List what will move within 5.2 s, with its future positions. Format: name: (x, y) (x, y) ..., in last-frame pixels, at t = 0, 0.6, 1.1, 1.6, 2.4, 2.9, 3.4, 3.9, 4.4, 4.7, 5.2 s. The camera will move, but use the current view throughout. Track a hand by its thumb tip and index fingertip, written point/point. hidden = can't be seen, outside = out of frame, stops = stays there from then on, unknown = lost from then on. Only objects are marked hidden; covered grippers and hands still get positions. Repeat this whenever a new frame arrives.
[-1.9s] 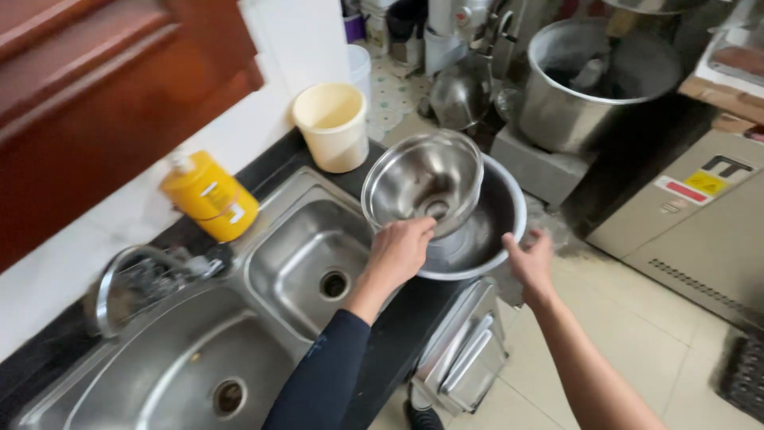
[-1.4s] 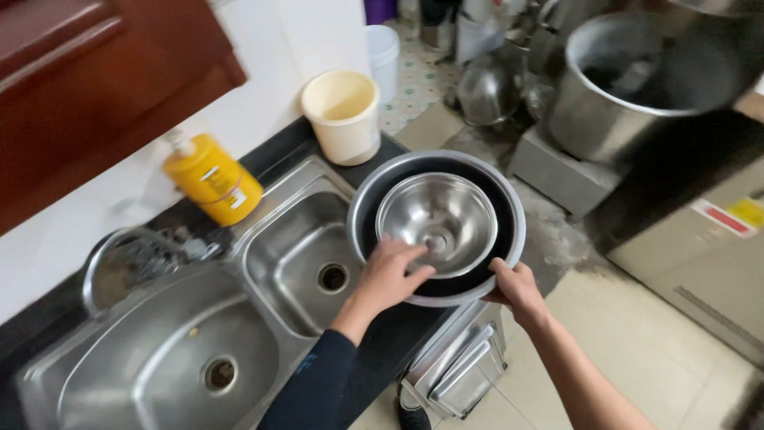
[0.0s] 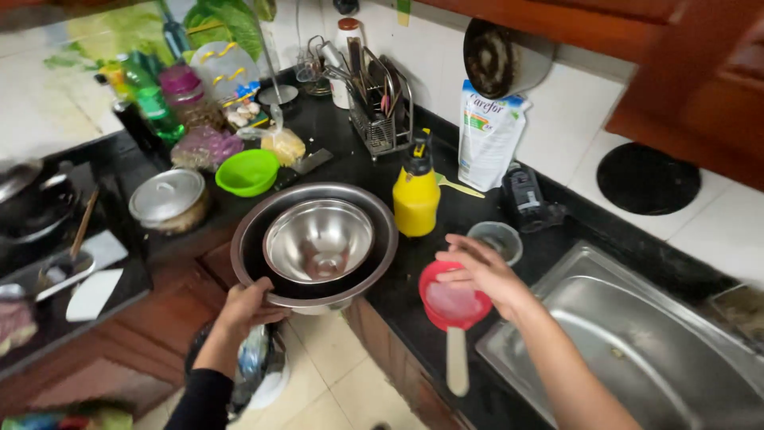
small shiny steel bowl: (318, 241) (318, 180) stops
large steel basin: (315, 248) (318, 186) stops
red scoop with white handle: (455, 296) (455, 296) (455, 296) (495, 301) (736, 400) (728, 392) (726, 408) (730, 420) (710, 416) stops
left hand: (272, 282)/(279, 290) (307, 213)/(299, 214) (436, 317)/(436, 337) (498, 352)/(491, 341) outside outside outside outside outside outside outside
right hand: (456, 251)/(449, 238) (457, 232)/(453, 224) (481, 245)/(478, 248) (627, 330)/(608, 324) outside outside outside (763, 428)/(752, 423) (738, 429)/(736, 420) outside/(740, 424) outside

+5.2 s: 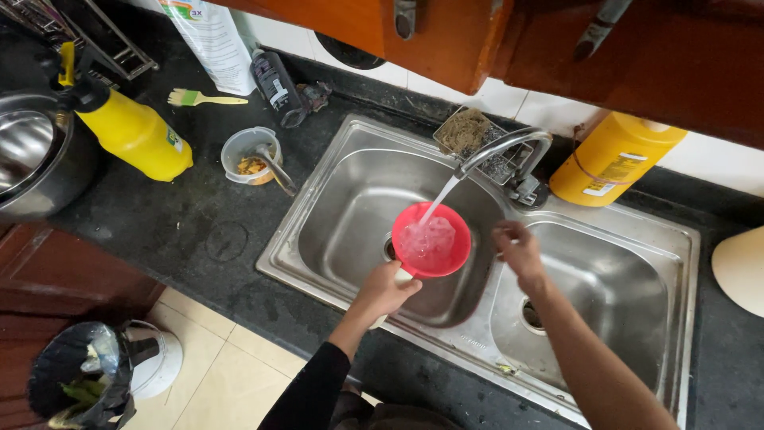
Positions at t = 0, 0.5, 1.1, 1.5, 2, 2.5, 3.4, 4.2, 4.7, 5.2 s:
red scoop with white handle: (431, 240) (429, 240) (430, 233) (429, 230) (426, 228) (425, 228) (382, 232) (170, 223) (173, 193) (174, 190)
left hand: (419, 283)/(408, 270) (419, 283)/(411, 279) (422, 276)/(415, 276) (422, 274)/(415, 274) (420, 272)/(414, 272) (419, 270)/(414, 274) (373, 281)/(371, 285) (142, 265)/(145, 270) (124, 226)/(128, 225) (13, 201)/(41, 196)
right hand: (495, 232)/(496, 225) (528, 205)/(532, 190) (525, 200)/(535, 191) (526, 198)/(533, 189) (526, 199)/(532, 190) (527, 197)/(524, 197) (473, 216)/(472, 230) (240, 181)/(243, 185) (156, 173)/(161, 178) (60, 198)/(58, 211)

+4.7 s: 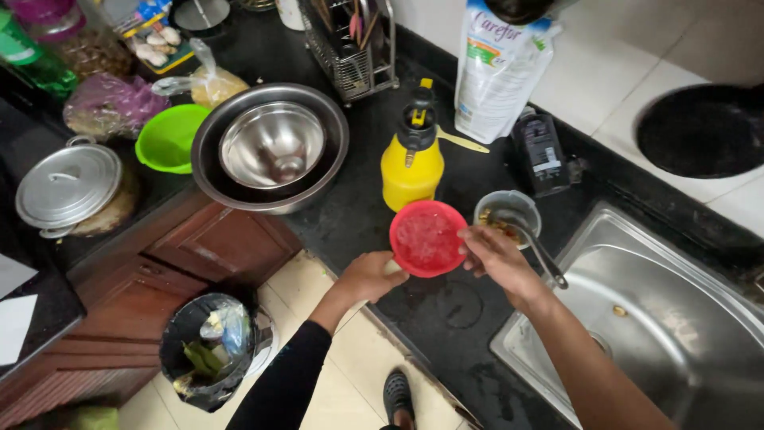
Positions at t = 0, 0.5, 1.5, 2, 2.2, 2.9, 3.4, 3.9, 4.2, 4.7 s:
left hand: (407, 274)/(397, 268) (410, 262)/(411, 253) outside outside outside outside outside outside outside outside
right hand: (468, 236)/(460, 238) (410, 251)/(388, 256) (298, 421)/(242, 417) (89, 362)/(86, 352) (77, 315)/(77, 304) outside outside outside outside outside

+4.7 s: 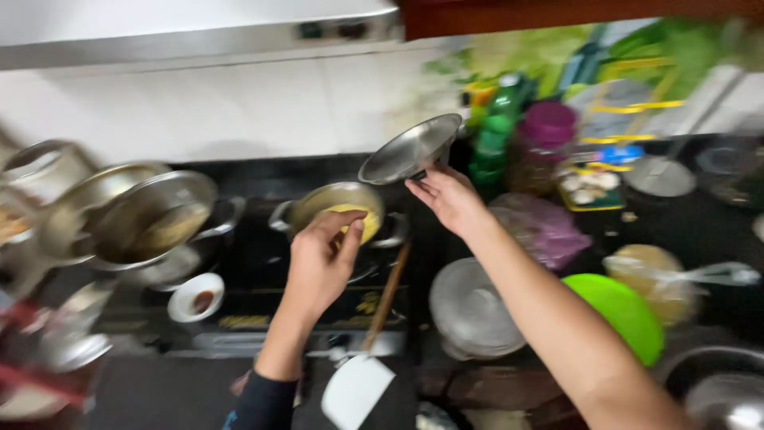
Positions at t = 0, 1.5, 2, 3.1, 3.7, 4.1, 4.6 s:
steel pot lid with black knob: (411, 149) (640, 104) stops
green plastic colander: (615, 317) (615, 317) (590, 299) outside hidden outside outside
left hand: (360, 225)/(362, 217) (574, 209)/(576, 203) (554, 244)/(552, 238) outside unknown
right hand: (427, 172)/(423, 163) (587, 215)/(575, 214) (597, 268)/(582, 255) outside unknown

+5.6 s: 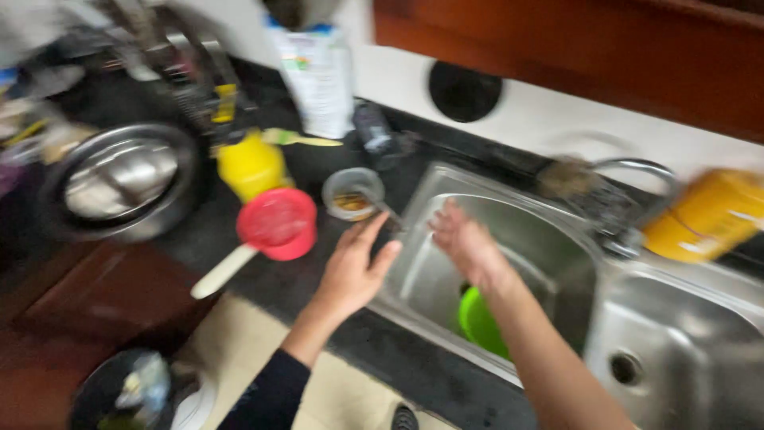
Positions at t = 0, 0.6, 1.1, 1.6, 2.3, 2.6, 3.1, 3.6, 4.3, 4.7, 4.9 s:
small dark two-handled pot: outside outside outside outside outside outside outside (352, 318) (486, 286) stops
yellow corn kernels: outside outside outside outside outside outside outside (342, 327) (489, 288) (498, 296) (510, 301)
left hand: (393, 246)/(383, 214) outside outside outside outside outside outside (316, 232)/(319, 237) (499, 228)/(489, 229) (499, 241)/(489, 239) (506, 243)/(495, 236)
right hand: (456, 205)/(443, 215) outside outside outside outside outside (103, 325)/(127, 316) (421, 418)/(423, 406) (489, 353)/(501, 365) (483, 354)/(476, 354) (486, 355)/(479, 350)

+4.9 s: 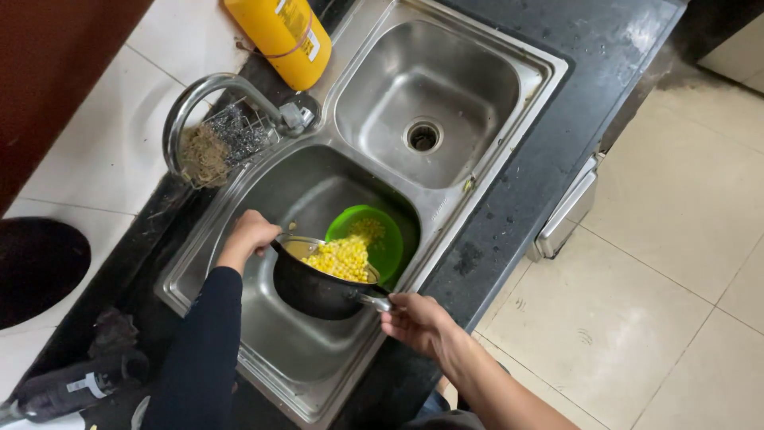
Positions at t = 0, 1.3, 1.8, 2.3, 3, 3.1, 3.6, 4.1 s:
small dark two-handled pot: (326, 277) (330, 274) (335, 278) (337, 276) (342, 288) stops
yellow corn kernels: (341, 257) (372, 235) (366, 236) (361, 236) (369, 231) stops
left hand: (279, 229)/(267, 242) (280, 240)/(271, 248) (286, 247)/(278, 258) (284, 243)/(280, 253) (291, 262)/(284, 278) (292, 264)/(284, 279) (292, 267)/(288, 281) (294, 268)/(290, 280)
right hand: (394, 295)/(388, 303) (403, 280)/(395, 288) (406, 272)/(399, 279) (407, 267)/(404, 274) (411, 272)/(406, 279) (410, 271)/(407, 278) (412, 267)/(411, 272) (410, 259)/(411, 265)

